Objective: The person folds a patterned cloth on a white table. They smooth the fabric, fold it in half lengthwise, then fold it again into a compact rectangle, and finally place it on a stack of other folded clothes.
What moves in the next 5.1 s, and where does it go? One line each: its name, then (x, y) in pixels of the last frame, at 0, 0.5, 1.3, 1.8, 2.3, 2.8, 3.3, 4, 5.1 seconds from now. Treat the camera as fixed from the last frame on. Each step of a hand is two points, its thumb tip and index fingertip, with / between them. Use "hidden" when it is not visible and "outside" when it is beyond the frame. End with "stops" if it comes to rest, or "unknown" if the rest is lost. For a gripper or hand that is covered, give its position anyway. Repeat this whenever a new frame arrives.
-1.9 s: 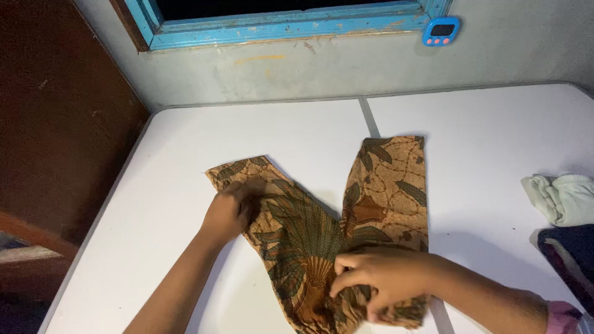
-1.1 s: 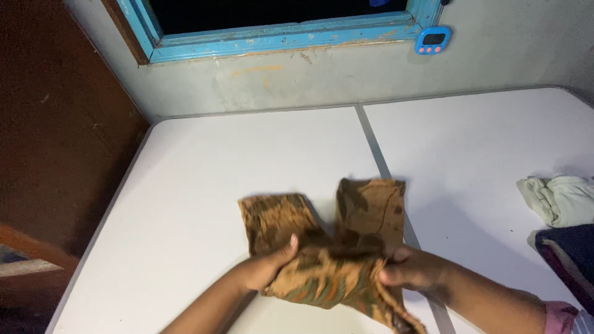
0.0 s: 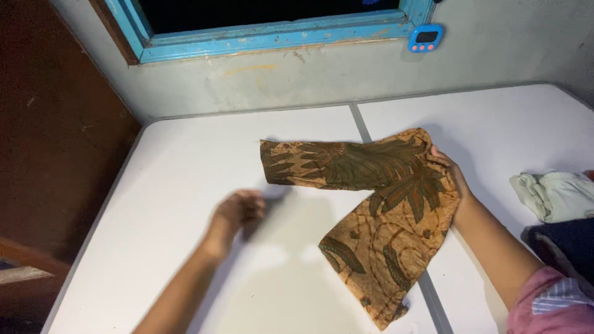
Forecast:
brown batik patterned pants: (385, 199) (384, 208) (330, 196) (342, 192) (347, 201) (348, 210) (347, 223) (343, 221) (348, 218)
left hand: (247, 193)/(263, 190) (340, 278)/(334, 271) (247, 212)/(238, 201) (307, 252)/(308, 236) (326, 289)/(337, 251) (323, 271)/(330, 242) (283, 231)/(281, 204) (272, 213)/(272, 193) (332, 271)/(328, 226)
right hand: (305, 64)/(313, 101) (403, 152)/(404, 161) (392, 171)/(398, 169) (414, 176)/(432, 146) (350, 235)/(334, 215) (350, 227)/(346, 198) (347, 246)/(339, 211) (368, 199)/(371, 172) (350, 247)/(331, 214)

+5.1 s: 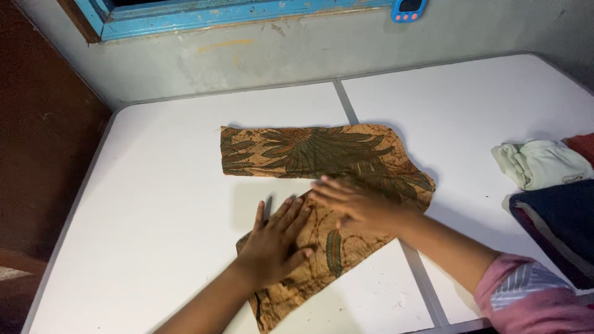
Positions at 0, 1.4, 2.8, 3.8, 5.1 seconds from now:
left hand: (315, 249)/(309, 206) (252, 211)/(264, 199) (296, 243)/(284, 219) (309, 250)/(304, 210) (298, 244)/(298, 205)
right hand: (332, 225)/(313, 194) (357, 185)/(363, 183) (299, 258)/(289, 228) (338, 194)/(332, 165) (322, 236)/(303, 211)

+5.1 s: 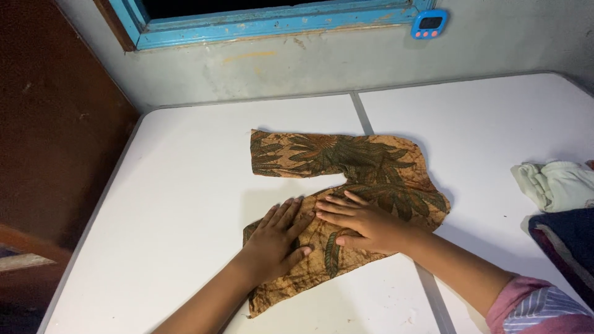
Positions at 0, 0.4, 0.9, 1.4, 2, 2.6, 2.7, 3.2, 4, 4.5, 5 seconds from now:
brown batik patterned pants: (342, 199) (341, 198) (341, 196) (340, 197) (342, 195) (342, 193) (342, 193) (341, 194) (340, 196) (340, 201) (338, 212)
left hand: (312, 247)/(312, 210) (312, 248)/(312, 212) (312, 248)/(312, 211) (311, 247)/(311, 212) (285, 220)/(292, 191) (270, 208)/(269, 183) (270, 207)/(269, 183) (250, 267)/(266, 193) (278, 205)/(264, 175) (268, 203)/(264, 180) (284, 202)/(275, 175)
right hand: (335, 241)/(317, 215) (335, 241)/(317, 216) (335, 239)/(317, 214) (336, 228)/(330, 190) (338, 243)/(319, 212) (325, 306)/(295, 275) (327, 308)/(296, 278) (326, 303)/(298, 277) (325, 305)/(297, 280) (353, 193)/(345, 167) (348, 186)/(341, 159)

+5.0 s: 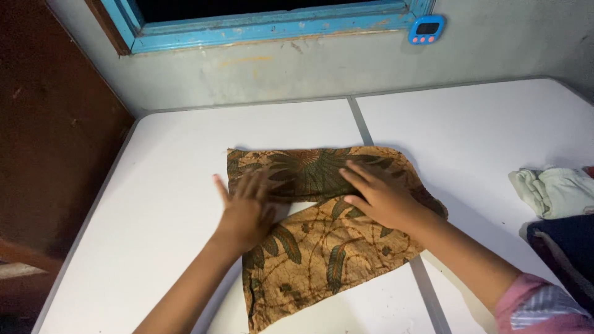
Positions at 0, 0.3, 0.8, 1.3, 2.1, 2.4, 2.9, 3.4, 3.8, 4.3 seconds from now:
left hand: (278, 208)/(270, 180) (312, 197)/(312, 160) (276, 183)/(270, 155) (263, 176)/(260, 155) (307, 198)/(308, 176) (305, 202)/(308, 177) (261, 176)/(258, 158) (244, 170)/(244, 163) (287, 188)/(286, 165) (253, 171)/(248, 154)
right hand: (343, 192)/(336, 165) (308, 200)/(303, 168) (330, 175)/(332, 149) (342, 165)/(346, 146) (322, 186)/(307, 163) (320, 186)/(312, 165) (346, 165)/(344, 148) stops

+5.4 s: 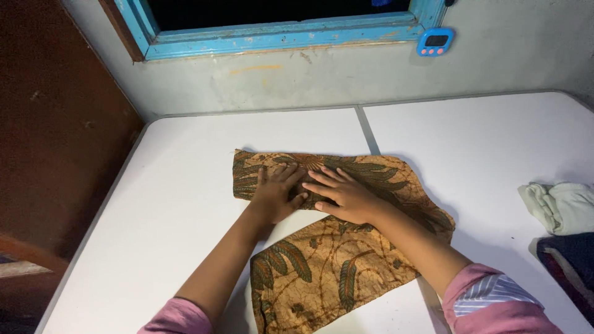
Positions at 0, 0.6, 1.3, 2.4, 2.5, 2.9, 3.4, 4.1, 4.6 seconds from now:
left hand: (306, 198)/(305, 173) (305, 199)/(292, 166) (301, 194)/(292, 166) (298, 196)/(298, 172) (298, 195)/(296, 172) (297, 194)/(297, 172) (259, 181)/(256, 164) (277, 183)/(283, 162) (272, 182)/(269, 165)
right hand: (315, 202)/(304, 183) (318, 198)/(317, 169) (331, 184)/(330, 162) (322, 194)/(313, 178) (324, 193)/(314, 176) (324, 192)/(314, 177) (348, 175)/(344, 159) (347, 178)/(341, 161) (335, 192)/(323, 176)

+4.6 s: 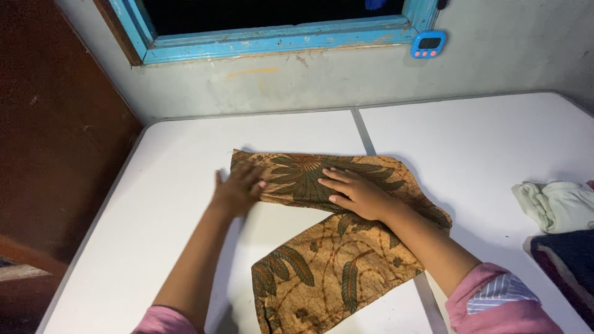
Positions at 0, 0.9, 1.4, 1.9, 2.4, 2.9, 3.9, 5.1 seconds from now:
brown batik patterned pants: (336, 225) (337, 224) (339, 225) (347, 230) (349, 232) (347, 237) (343, 210) (340, 209)
left hand: (267, 183)/(265, 166) (255, 178)/(253, 165) (262, 184)/(239, 149) (271, 202)/(272, 198) (276, 213)/(280, 202) (295, 242)/(307, 251) (263, 250)/(269, 243) (235, 234)/(242, 230)
right hand: (331, 193)/(319, 177) (332, 193)/(321, 177) (344, 174)/(339, 161) (389, 178)/(394, 164) (405, 175)/(404, 169) (433, 194)/(429, 172) (442, 200)/(430, 191) (448, 206)/(440, 200)

